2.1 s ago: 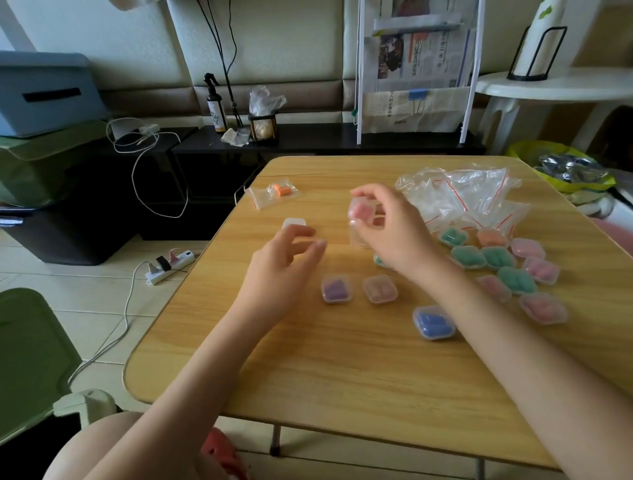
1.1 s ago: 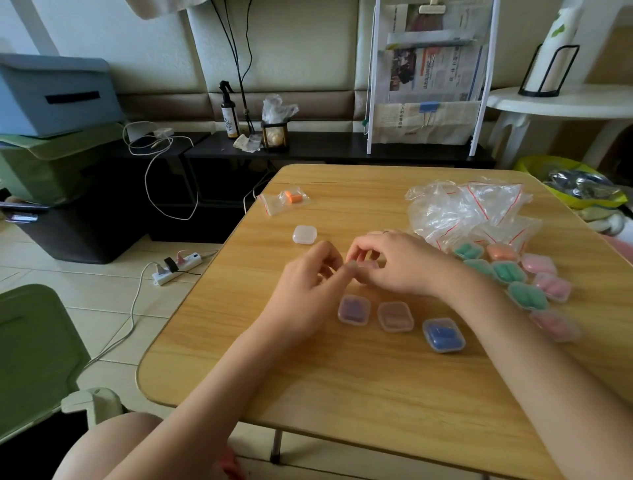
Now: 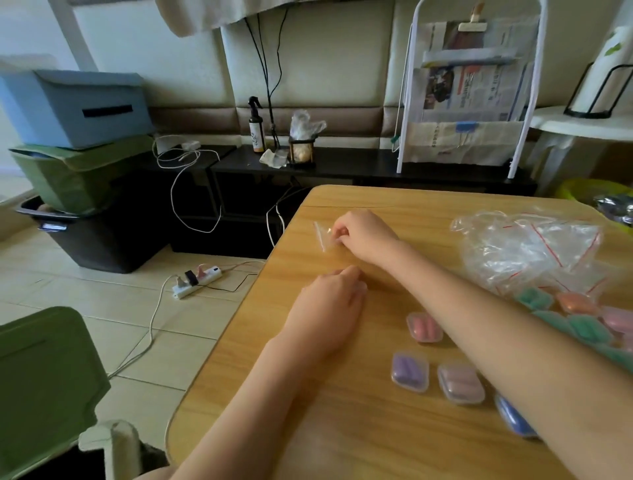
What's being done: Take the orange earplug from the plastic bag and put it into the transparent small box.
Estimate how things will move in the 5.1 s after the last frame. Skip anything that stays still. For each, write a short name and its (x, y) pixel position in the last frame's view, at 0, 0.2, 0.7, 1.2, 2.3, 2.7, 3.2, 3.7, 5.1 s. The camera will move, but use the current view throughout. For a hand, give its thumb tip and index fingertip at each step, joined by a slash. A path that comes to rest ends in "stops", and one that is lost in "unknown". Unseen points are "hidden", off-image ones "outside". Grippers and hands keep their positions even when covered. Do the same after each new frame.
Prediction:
small clear box for orange earplugs: (358, 287) (378, 323) (446, 372) stops
small clear zip bag: (327, 236) (349, 226) (362, 268) (372, 277) (384, 301) (385, 304) (383, 287) (377, 279) (402, 273)
orange earplug: (348, 223) (355, 222) (372, 257) hidden hidden hidden hidden hidden (369, 270)
orange earplug: (352, 243) (359, 248) (378, 262) hidden hidden hidden hidden hidden hidden
left hand: (360, 280)/(359, 279) (391, 315)/(391, 300) (354, 284)/(355, 288) (370, 280)/(370, 285) (373, 280)/(381, 297) (371, 278)/(369, 308) (365, 277)/(360, 308) (370, 275)/(360, 305) (369, 279)/(377, 283)
right hand: (342, 234)/(331, 238) (370, 231)/(354, 224) (402, 285)/(374, 269) (369, 299)/(379, 274) (379, 282)/(386, 295) (380, 281)/(394, 306) (392, 275)/(400, 287) (370, 293)/(362, 305) (397, 285)/(380, 240)

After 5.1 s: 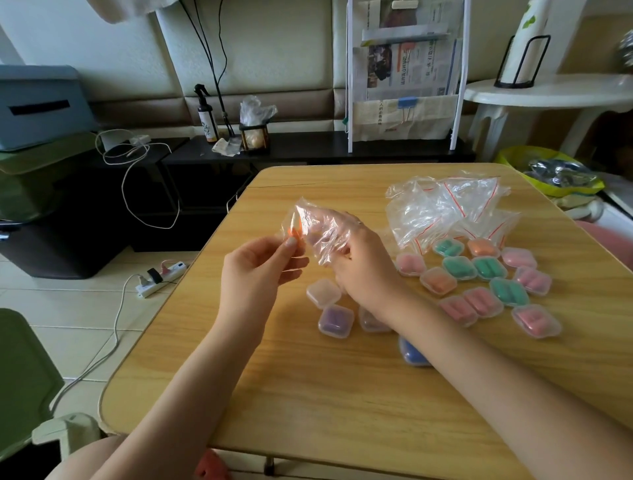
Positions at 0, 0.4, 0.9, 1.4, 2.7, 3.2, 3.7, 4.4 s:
small clear box for orange earplugs: (323, 293) (323, 293) (323, 293) (323, 293) (323, 293) (323, 293) (319, 297) (299, 253)
small clear zip bag: (318, 231) (318, 236) (294, 240) (249, 226) (401, 198) (390, 207) stops
orange earplug: (294, 234) (301, 238) (304, 246) (306, 234) hidden hidden (270, 279) hidden
left hand: (293, 240)/(300, 244) (290, 242)/(298, 245) (271, 243)/(279, 246) (241, 246)/(256, 240) (348, 289)/(321, 267) (322, 272)/(312, 277) (309, 273)/(306, 277) (296, 236)/(303, 262)
right hand: (322, 245)/(302, 205) (303, 249)/(305, 228) (308, 250)/(298, 246) (308, 232)/(305, 225) (392, 214)/(400, 221) (320, 252)/(308, 229) (305, 312)/(288, 271) (294, 255)/(284, 234)

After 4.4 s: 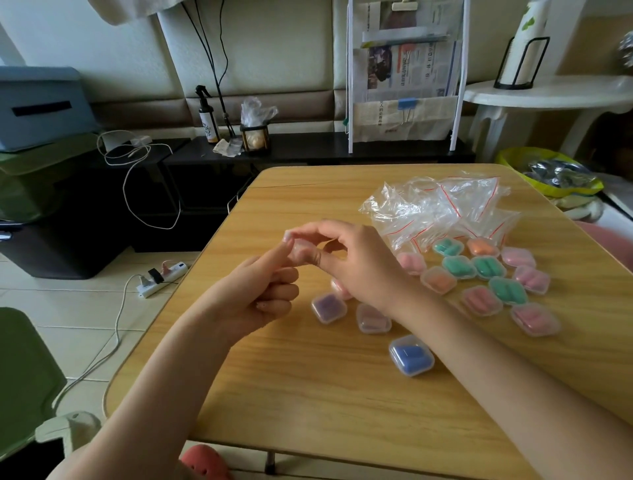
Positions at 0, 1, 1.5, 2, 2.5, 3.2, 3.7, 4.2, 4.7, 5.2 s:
small clear box for orange earplugs: (302, 250) (339, 267) (279, 228) (281, 228) (279, 228) (299, 230) (269, 228) (275, 230) (292, 238) (296, 237)
orange earplug: hidden (298, 278) (276, 262) (289, 265) (285, 264) (293, 267) (273, 265) (283, 267) (306, 235) (302, 244)
orange earplug: hidden (306, 277) (302, 266) (299, 256) (295, 246) (297, 249) (276, 247) (281, 249) (292, 254) (296, 254)
left hand: (298, 235)/(304, 261) (349, 291)/(349, 280) (268, 220)/(301, 235) (268, 222)/(315, 230) (268, 222)/(301, 237) (291, 223)/(319, 251) (275, 232)/(301, 236) (282, 238)/(311, 240) (291, 244)/(317, 239) (300, 246)/(324, 244)
right hand: (296, 254)/(286, 233) (317, 223)/(306, 228) (303, 233)/(315, 228) (283, 273)/(282, 254) (302, 235)/(302, 236) (299, 239)/(301, 241) (296, 249)/(301, 245) (285, 270)/(285, 258) (307, 245)/(311, 236) (297, 244)/(307, 244)

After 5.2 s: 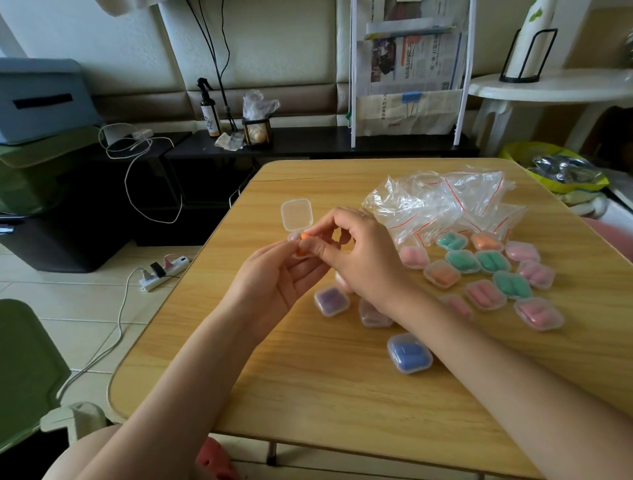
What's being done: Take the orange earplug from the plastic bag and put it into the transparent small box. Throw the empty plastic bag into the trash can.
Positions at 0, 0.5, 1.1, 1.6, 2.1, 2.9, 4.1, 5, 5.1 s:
clear box with pink earplugs: (343, 281) (343, 281) (343, 281) hidden hidden (404, 284) (434, 297) stops
small clear box for orange earplugs: (300, 230) (305, 237) (305, 252) (310, 245) (316, 255) hidden (388, 264) stops
orange earplug: (306, 237) (315, 242) (310, 252) (314, 250) hidden hidden (394, 269) stops
orange earplug: (300, 247) (305, 247) (301, 257) (306, 253) hidden hidden (384, 267) stops
bunch of empty clear zip bags: (449, 205) (449, 205) (449, 205) (449, 205) (449, 205) (449, 205) (416, 188) (375, 172) (369, 176)
left hand: (303, 239)/(327, 238) (282, 212)/(330, 237) (284, 239)/(326, 238) (304, 230)/(331, 245) (313, 255)/(323, 257) (441, 314)/(411, 242) (424, 227)/(405, 169) (371, 188)/(358, 170) (372, 191)/(353, 170)
right hand: (300, 237)/(310, 237) (325, 211)/(306, 221) (309, 230)/(293, 217) (300, 244)/(299, 238) (312, 245)/(310, 254) (484, 248)/(466, 239) (407, 215)/(405, 215) (425, 178)/(427, 166) (425, 178)/(417, 168)

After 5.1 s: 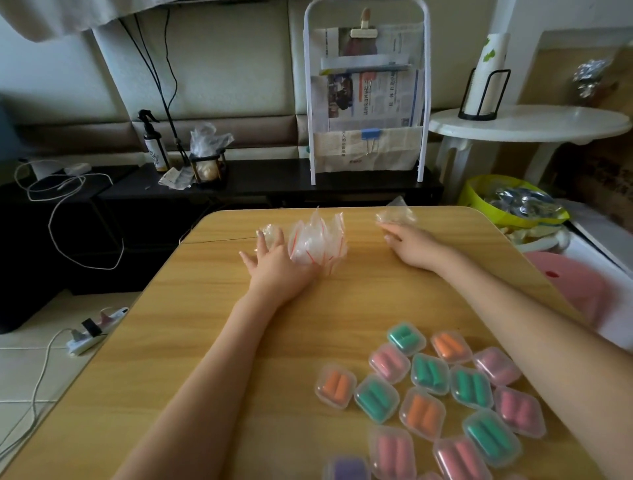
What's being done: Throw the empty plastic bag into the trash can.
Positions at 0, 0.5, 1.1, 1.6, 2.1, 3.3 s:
bunch of empty clear zip bags: (316, 242) (320, 253) (241, 328) (9, 453) hidden outside
left hand: (322, 258)/(301, 229) (338, 273)/(313, 234) (269, 338)/(264, 325) outside/(40, 389) unknown
right hand: (384, 235)/(376, 221) (321, 219)/(310, 241) (219, 309)/(237, 303) (56, 396)/(50, 358) outside outside

